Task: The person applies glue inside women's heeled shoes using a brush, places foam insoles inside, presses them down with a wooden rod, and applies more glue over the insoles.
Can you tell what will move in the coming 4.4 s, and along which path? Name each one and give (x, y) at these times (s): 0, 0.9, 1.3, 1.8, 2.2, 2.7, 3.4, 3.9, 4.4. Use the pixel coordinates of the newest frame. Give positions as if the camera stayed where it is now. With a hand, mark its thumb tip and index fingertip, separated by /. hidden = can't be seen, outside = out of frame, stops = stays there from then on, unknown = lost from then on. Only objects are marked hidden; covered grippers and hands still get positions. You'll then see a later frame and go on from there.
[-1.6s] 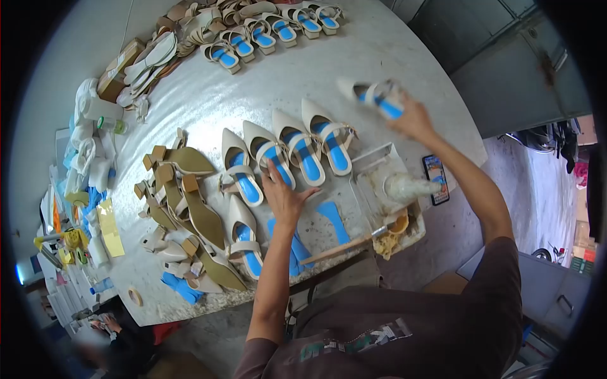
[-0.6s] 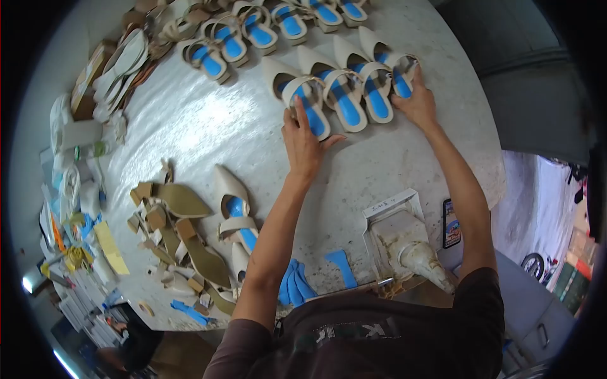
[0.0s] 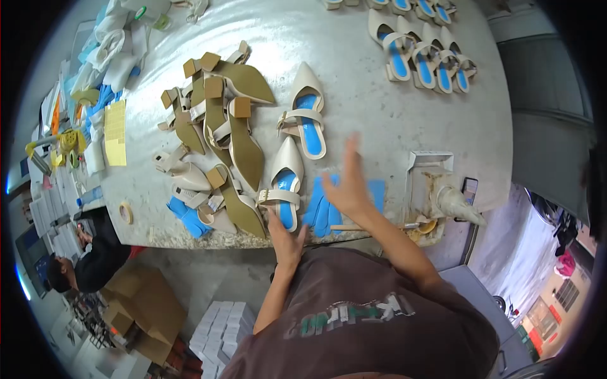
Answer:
cream heeled shoe with blue insole: (306, 112) (360, 46) stops
cream heeled shoe with blue insole: (285, 185) (329, 45) (331, 49) stops
cream pointed shoe with buckle strap and olive sole: (241, 81) (241, 81) (241, 81) (241, 81) (239, 77) (180, 160) (266, 238) (287, 211) (251, 193)
cream slingback shoe with olive sole: (196, 83) (196, 83) (196, 83) (196, 84) (196, 84) (141, 217) (204, 275) (161, 212) (188, 195)
left hand: (302, 228)/(270, 209) (353, 75)/(315, 50) (347, 10)/outside (232, 34)/(211, 27) (212, 75)/(185, 64) (153, 206)/(110, 198) (240, 261)/(234, 262) (166, 206)/(162, 192) (177, 199)/(173, 188)
right hand: (328, 172)/(354, 136) (357, 66)/(394, 47) (348, 110)/(362, 102) (350, 106)/(359, 100) (246, 105)/(263, 69) (211, 194)/(207, 168) (266, 238)/(275, 252) (288, 211)/(283, 212) (361, 261)/(355, 259)

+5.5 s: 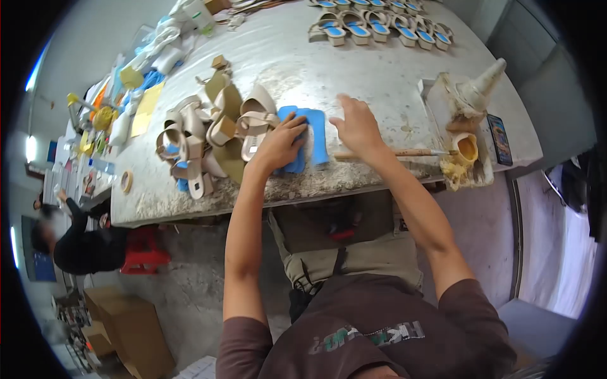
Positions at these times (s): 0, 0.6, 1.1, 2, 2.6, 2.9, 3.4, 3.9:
cream pointed shoe with buckle strap and olive sole: (225, 114) (225, 114) (225, 114) (225, 114) (225, 114) (225, 114) (225, 121) (250, 84)
wooden-handled glue brush: (398, 153) (470, 176) (530, 193) (408, 154) stops
glue-crusted tray with dispenser: (457, 131) (457, 131) (453, 138) (379, 145) stops
left hand: (299, 141)/(305, 125) (379, 108)/(375, 80) (455, 129)/(441, 71) (291, 272)/(298, 282) (267, 252)/(273, 258) (251, 250)/(251, 252) (241, 189)/(227, 170) (219, 185)/(207, 167)
right hand: (337, 120)/(338, 98) (468, 187)/(469, 168) (551, 201)/(544, 190) (440, 218)/(432, 226) (371, 260)/(366, 265) (363, 257)/(359, 258) (206, 158)/(196, 140) (228, 103)/(233, 91)

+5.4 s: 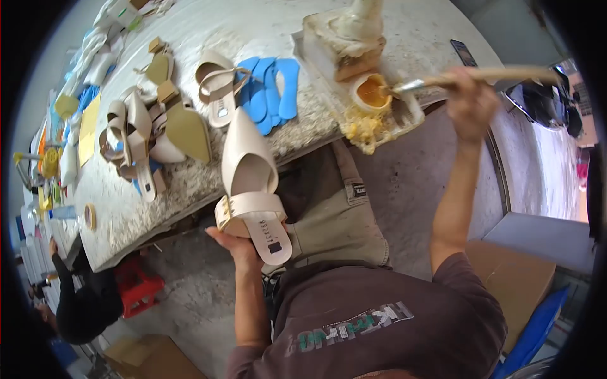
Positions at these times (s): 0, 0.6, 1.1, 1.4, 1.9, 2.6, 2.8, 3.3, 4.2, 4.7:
cream pointed shoe with buckle strap and olive sole: (254, 188) (278, 193) (273, 192) (285, 183) (286, 191) (275, 191) (276, 187) (282, 183) (281, 176) (283, 183)
wooden-handled glue brush: (465, 78) (441, 85) (482, 83) (465, 100) (326, 189) (315, 182) (294, 213) (289, 241) (286, 232) (316, 196)
left hand: (202, 230)/(257, 197) (256, 214)/(280, 194) (248, 207)/(278, 192) (250, 193)/(260, 167) (237, 195)/(256, 170) (228, 187)/(256, 169) (227, 189)/(247, 171) (226, 182)/(251, 165) (227, 181)/(258, 165) (229, 194)/(251, 174)
right hand: (455, 72)/(448, 71) (407, 70)/(403, 85) (495, 77)/(476, 66) (511, 94)/(494, 92) (288, 160)/(293, 168) (284, 170)/(293, 179) (300, 196)/(298, 196) (313, 232)/(313, 232) (302, 245)/(299, 223) (407, 187)/(374, 177)

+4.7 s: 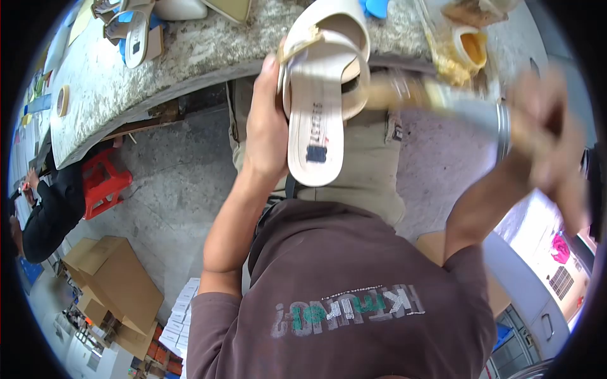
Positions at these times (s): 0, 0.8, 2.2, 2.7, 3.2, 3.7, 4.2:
cream pointed shoe with buckle strap and olive sole: (321, 87) (320, 76) (307, 81) (239, 106) (334, 68) (328, 73) (323, 86)
wooden-handled glue brush: (503, 128) (393, 131) (573, 185) outside hidden (384, 47) (301, 69)
blue foam insole: outside outside outside outside outside (323, 123) (316, 118)
left hand: (269, 63)/(310, 50) (274, 94)/(301, 77) (242, 82)/(289, 62) (192, 134)/(234, 108) (292, 59)/(350, 72) (297, 102)/(328, 95) (318, 149)/(323, 108)
right hand: (554, 180)/(525, 143) (369, 104)/(379, 96) (584, 222)/(566, 207) outside unknown

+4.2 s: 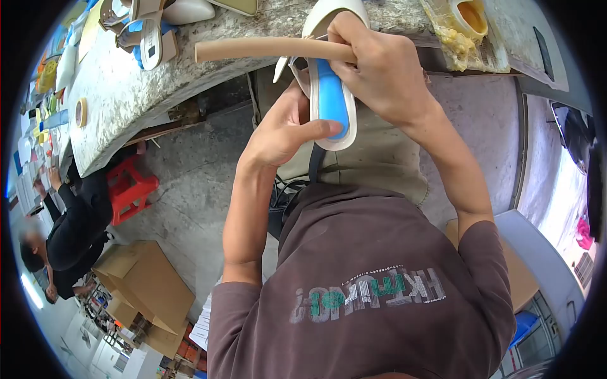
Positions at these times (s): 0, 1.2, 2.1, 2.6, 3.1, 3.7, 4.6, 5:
cream pointed shoe with buckle strap and olive sole: (332, 64) (340, 64) (322, 70) (339, 78) (342, 79) (345, 71) hidden hidden
wooden-handled glue brush: (308, 49) (330, 48) hidden (433, 95) (422, 108) (444, 198) hidden hidden
blue foam insole: (330, 97) (343, 93) (324, 91) (340, 99) (340, 90) (341, 89) hidden hidden
left hand: (335, 123)/(336, 86) (336, 111)/(350, 76) (298, 68)/(333, 70) (283, 73)/(301, 58) (311, 61)/(334, 49) (308, 60)/(339, 51) (326, 53)/(322, 24) outside
right hand: (334, 53)/(337, 40) (372, 72)/(378, 75) unknown

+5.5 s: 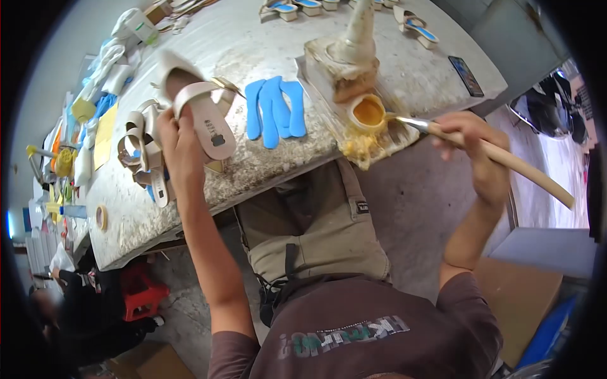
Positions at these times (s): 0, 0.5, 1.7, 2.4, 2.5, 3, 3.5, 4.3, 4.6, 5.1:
cream pointed shoe with buckle strap and olive sole: (197, 106) (269, 187) (285, 186) (287, 194) (289, 193) (287, 191) (286, 183) (278, 185) (286, 186) (288, 183)
wooden-handled glue brush: (479, 147) (446, 110) (305, 174) (316, 209) (320, 223) (320, 215) (314, 177) (303, 203) (311, 234) (321, 253)
left hand: (184, 108)/(185, 105) (260, 197)/(262, 181) (258, 186)/(250, 167) (250, 191)/(261, 174) (256, 203)/(259, 187) (246, 186)/(259, 170) (249, 184)/(260, 164) (257, 190)/(245, 171) (248, 188)/(250, 169) (249, 191)/(254, 169)
right hand: (463, 124)/(444, 126) (426, 98)/(420, 102) (285, 163)/(288, 165) (317, 200)/(317, 203) (326, 216)/(324, 214) (317, 232)/(316, 211) (342, 220)/(318, 201) (286, 190)/(289, 181) (309, 242)/(314, 232) (321, 257)/(331, 251)

